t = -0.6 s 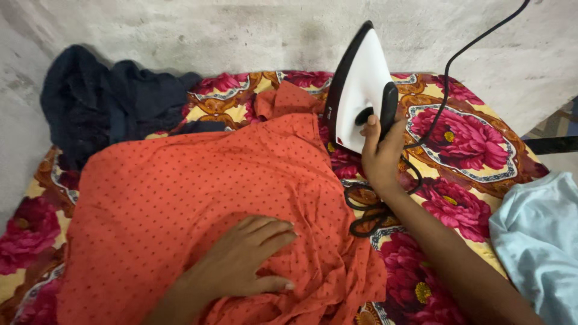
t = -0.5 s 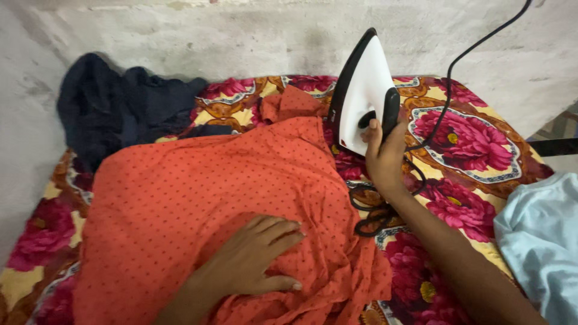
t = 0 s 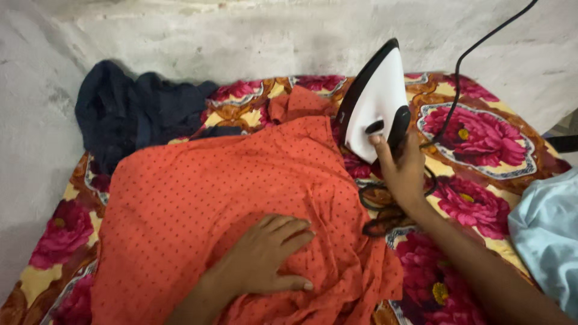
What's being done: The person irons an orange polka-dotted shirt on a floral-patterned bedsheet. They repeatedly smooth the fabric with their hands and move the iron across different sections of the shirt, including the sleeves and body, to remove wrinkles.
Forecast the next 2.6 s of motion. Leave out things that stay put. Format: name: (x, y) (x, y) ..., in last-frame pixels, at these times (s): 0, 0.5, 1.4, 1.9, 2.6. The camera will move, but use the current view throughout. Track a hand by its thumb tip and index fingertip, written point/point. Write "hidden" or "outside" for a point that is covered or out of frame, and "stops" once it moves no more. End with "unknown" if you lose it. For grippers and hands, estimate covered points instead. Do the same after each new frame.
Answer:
white and black clothes iron: (375, 105) (367, 117) (387, 92) (384, 93) (377, 104)
left hand: (310, 289)/(310, 237) (312, 283)/(310, 234) (309, 280)/(307, 234) (307, 281)/(306, 235) (227, 324)/(243, 210)
right hand: (378, 137)/(394, 132) (359, 157)/(369, 151) (380, 136)/(422, 104) (385, 133)/(436, 100) (475, 242)/(465, 159)

